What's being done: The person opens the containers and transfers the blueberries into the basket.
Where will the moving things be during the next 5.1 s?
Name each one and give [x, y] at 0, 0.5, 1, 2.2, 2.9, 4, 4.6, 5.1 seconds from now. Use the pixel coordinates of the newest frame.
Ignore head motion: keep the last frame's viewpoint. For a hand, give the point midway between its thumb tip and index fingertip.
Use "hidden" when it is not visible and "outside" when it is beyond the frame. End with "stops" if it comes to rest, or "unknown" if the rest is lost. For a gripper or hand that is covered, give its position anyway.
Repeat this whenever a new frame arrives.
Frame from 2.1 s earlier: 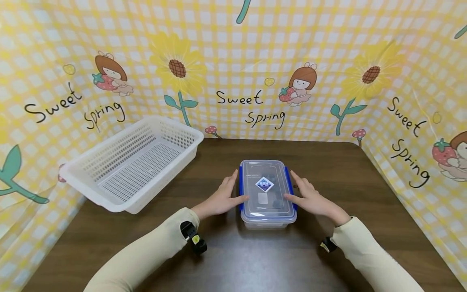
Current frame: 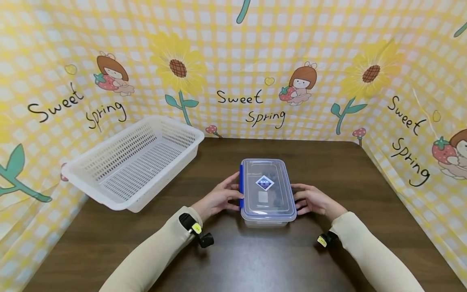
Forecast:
left hand: [234, 183] [234, 184] [234, 183] [236, 182] [232, 188] [230, 189] [236, 199] [236, 199]
right hand: [282, 191] [281, 181] [278, 184] [278, 184] [278, 184] [285, 189] [284, 198] [284, 196]

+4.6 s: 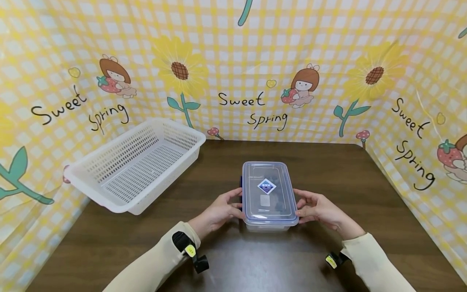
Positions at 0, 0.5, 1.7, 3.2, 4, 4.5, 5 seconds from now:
clear plastic lid with blue diamond label: [269, 192] [269, 190] [312, 176] [338, 206] [334, 208] stops
left hand: [237, 201] [237, 201] [282, 185] [323, 215] [310, 199] [259, 161] [258, 169]
right hand: [285, 201] [286, 199] [332, 187] [352, 221] [346, 200] [312, 191] [288, 196]

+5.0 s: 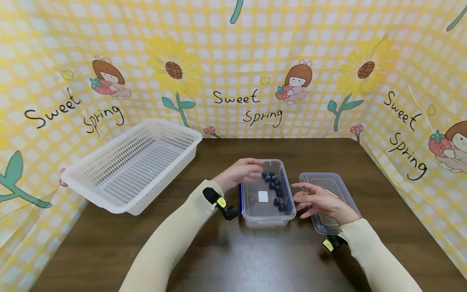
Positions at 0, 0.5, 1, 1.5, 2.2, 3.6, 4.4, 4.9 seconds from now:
blueberry: [282, 208] [282, 208] [282, 208] [281, 207] [280, 193] [164, 129] [145, 163] [145, 163]
left hand: [255, 166] [267, 186] [273, 202] [274, 204] [273, 189] [160, 129] [126, 144] [141, 127]

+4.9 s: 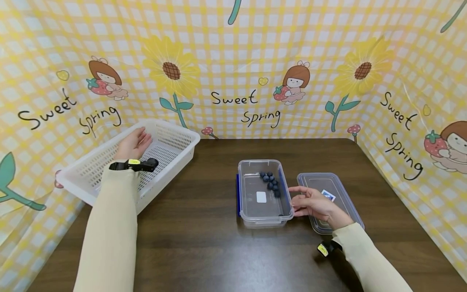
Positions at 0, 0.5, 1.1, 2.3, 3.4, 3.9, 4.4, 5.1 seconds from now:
blueberry: hidden hidden hidden hidden hidden [281, 210] [273, 180] [221, 137]
left hand: [138, 128] [178, 123] [236, 147] [271, 205] [274, 217] [275, 207] [261, 177] [213, 136]

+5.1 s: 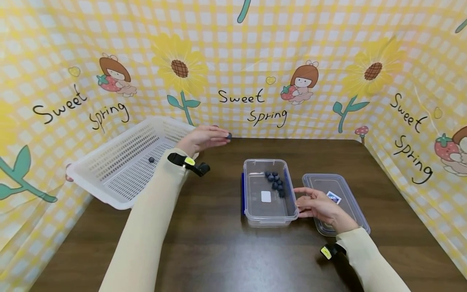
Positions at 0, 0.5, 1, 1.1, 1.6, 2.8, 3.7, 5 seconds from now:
blueberry: [229, 135] [193, 131] [163, 138] [159, 140] [173, 157] stops
left hand: [220, 135] [186, 131] [157, 138] [153, 139] [142, 136] [222, 146] [270, 185] [268, 161]

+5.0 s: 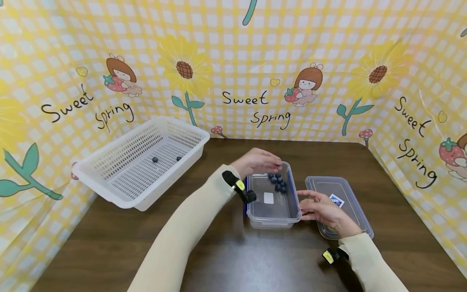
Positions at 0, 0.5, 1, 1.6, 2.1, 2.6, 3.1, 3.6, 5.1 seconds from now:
blueberry: hidden hidden hidden [138, 145] [134, 162] [139, 161] [145, 161] stops
left hand: [272, 162] [227, 123] [181, 121] [134, 142] [117, 149] [150, 132] [216, 141] [258, 162] [274, 187]

